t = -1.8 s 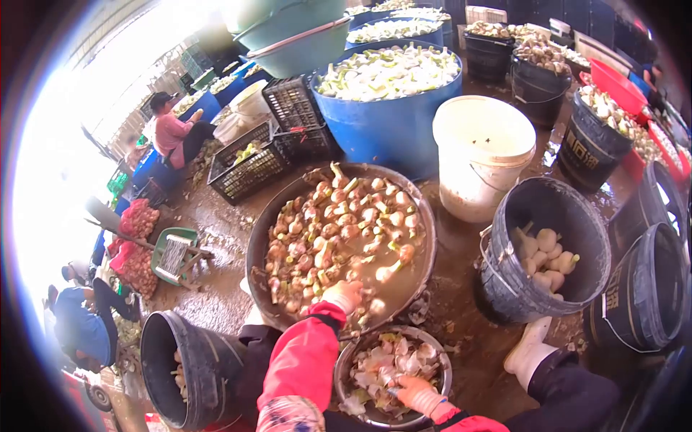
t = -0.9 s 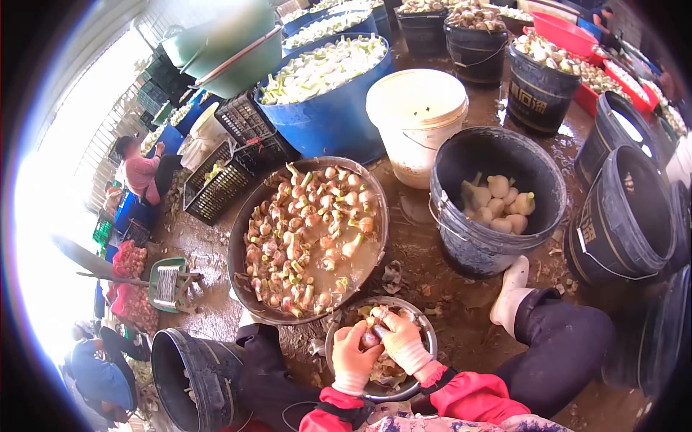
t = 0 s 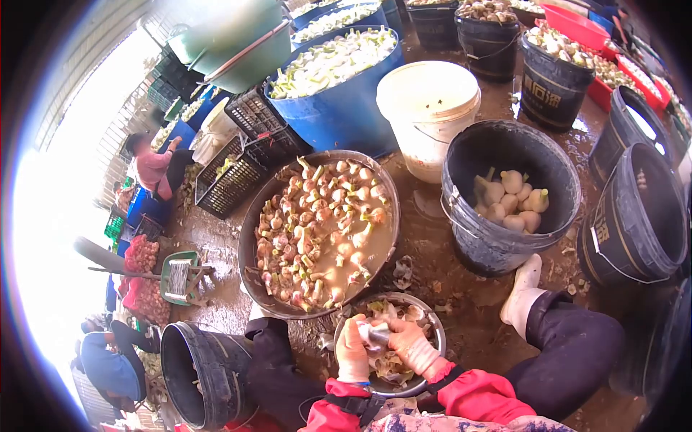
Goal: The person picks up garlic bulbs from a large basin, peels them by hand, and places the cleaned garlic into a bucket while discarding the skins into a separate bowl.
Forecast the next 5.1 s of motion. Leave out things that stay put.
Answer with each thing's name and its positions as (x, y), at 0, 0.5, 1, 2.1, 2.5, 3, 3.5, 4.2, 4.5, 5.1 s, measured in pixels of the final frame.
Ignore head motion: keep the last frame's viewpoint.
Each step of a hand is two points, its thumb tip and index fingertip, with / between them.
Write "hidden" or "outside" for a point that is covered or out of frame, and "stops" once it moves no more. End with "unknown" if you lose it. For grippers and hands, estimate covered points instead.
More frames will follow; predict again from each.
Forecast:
small peeling knife: (381, 337) (390, 333) (399, 329) (382, 348) (387, 335) (398, 323) (387, 319) (395, 330) (386, 335) (378, 339)
garlic bulb: (365, 333) (359, 333) (340, 349) hidden hidden hidden hidden hidden hidden hidden
garlic bulb: hidden hidden hidden hidden hidden hidden (350, 306) (370, 324) (357, 331) (366, 331)
left hand: (349, 321)/(363, 319) (381, 342)/(351, 320) (325, 341)/(337, 336) (293, 278)/(290, 271) (364, 277)/(362, 274) (358, 285)/(355, 281) (359, 318)/(353, 291) (372, 340)/(369, 316) (372, 343)/(357, 319) (370, 343)/(352, 333)
right hand: (378, 336)/(372, 328) (369, 354)/(364, 343) (398, 334)/(401, 322) (390, 352)/(376, 345) (387, 331)/(385, 329) (392, 322)/(395, 315) (385, 317)/(381, 304) (386, 328)/(382, 313) (379, 332)/(370, 323) (371, 338)/(365, 330)

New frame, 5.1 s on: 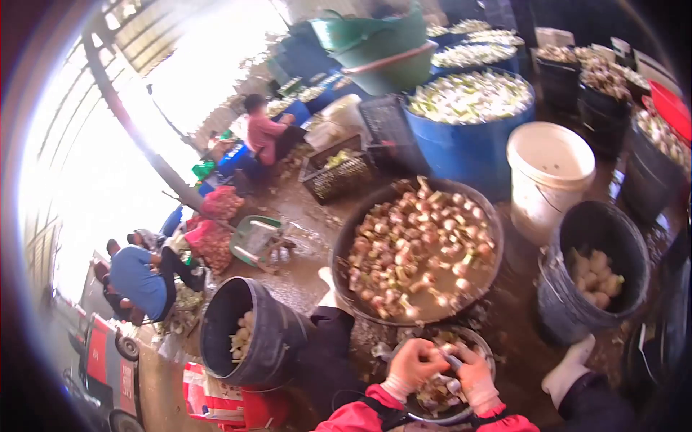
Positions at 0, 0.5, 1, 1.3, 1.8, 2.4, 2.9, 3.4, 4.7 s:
small peeling knife: (453, 362) (456, 364) (445, 370) (471, 360) (445, 372) (443, 376) (479, 359) (444, 371) (465, 362)
garlic bulb: (446, 352) (442, 366) (433, 355) (442, 376) (434, 368) (426, 376) (414, 363) hidden hidden
left hand: (446, 363)/(431, 350) (445, 371)/(442, 347) (443, 358)/(429, 340) (426, 368)/(446, 363) (430, 357)/(436, 357) (437, 386)/(425, 355) (418, 369)/(397, 331) (380, 286)/(382, 285) (443, 361)/(443, 338)
right hand: (448, 359)/(445, 351) (451, 361)/(455, 347) (445, 364)/(448, 348) (468, 352)/(469, 341) (444, 365)/(444, 355) (440, 372)/(438, 361) (475, 352)/(475, 345) (446, 368)/(443, 365) (464, 356)/(465, 342)

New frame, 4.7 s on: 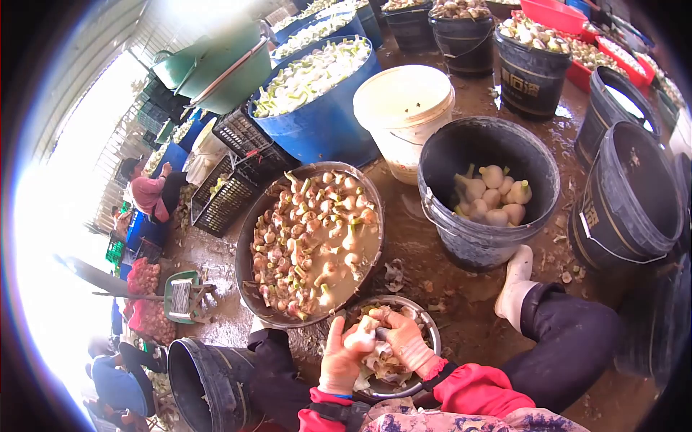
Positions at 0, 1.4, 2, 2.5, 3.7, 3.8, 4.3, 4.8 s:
small peeling knife: (382, 334) (367, 348) (389, 344) (373, 362) (384, 311) (378, 315) (383, 331) (375, 336)
garlic bulb: (362, 338) (352, 332) (329, 359) (333, 339) hidden hidden hidden hidden
garlic bulb: hidden hidden hidden hidden (343, 292) (352, 314) (371, 338) (365, 342)
left hand: (354, 344)/(347, 320) (330, 324)/(343, 320) (304, 346)/(328, 347) (324, 345)/(332, 342) (350, 297)/(350, 291) (361, 320)/(360, 307) (366, 336)/(368, 329) (378, 348)/(351, 328)
right hand: (377, 329)/(372, 315) (358, 349)/(354, 339) (386, 343)/(384, 326) (366, 365)/(359, 359) (377, 307)/(378, 298) (373, 312)/(373, 299) (378, 328)/(374, 316) (376, 332)/(376, 324)

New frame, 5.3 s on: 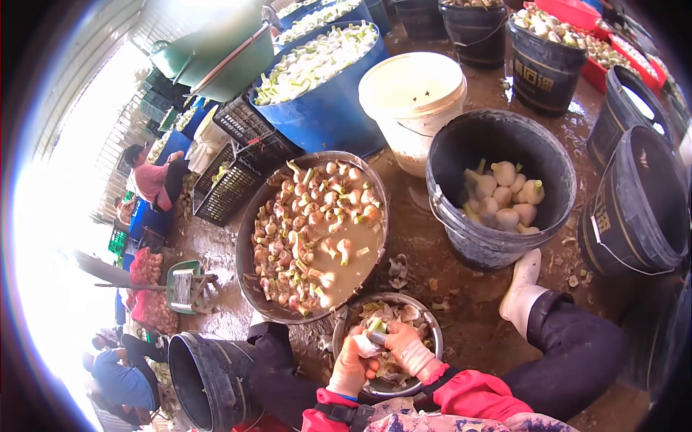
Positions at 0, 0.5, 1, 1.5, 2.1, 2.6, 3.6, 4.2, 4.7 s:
small peeling knife: (377, 338) (373, 342) (396, 322) (386, 349) (383, 343) (385, 339) (378, 329) (374, 343) (363, 353)
garlic bulb: (365, 343) (352, 334) (342, 346) (331, 264) hidden hidden hidden hidden hidden
garlic bulb: hidden hidden hidden hidden hidden hidden (358, 324) (353, 347) (346, 335)
left hand: (351, 341)/(362, 329) (360, 334)/(345, 324) (317, 341)/(330, 337) (320, 267)/(325, 259) (347, 278)/(356, 271) (308, 277)/(305, 278) (359, 330)/(348, 311) (334, 339)/(359, 335) (317, 320)/(326, 313)
right hand: (371, 334)/(370, 328) (368, 340)/(369, 329) (390, 317)/(389, 296) (375, 342)/(378, 336) (387, 343)/(384, 338) (391, 342)/(391, 339) (372, 326)/(373, 313) (368, 342)/(363, 328) (356, 354)/(357, 344)

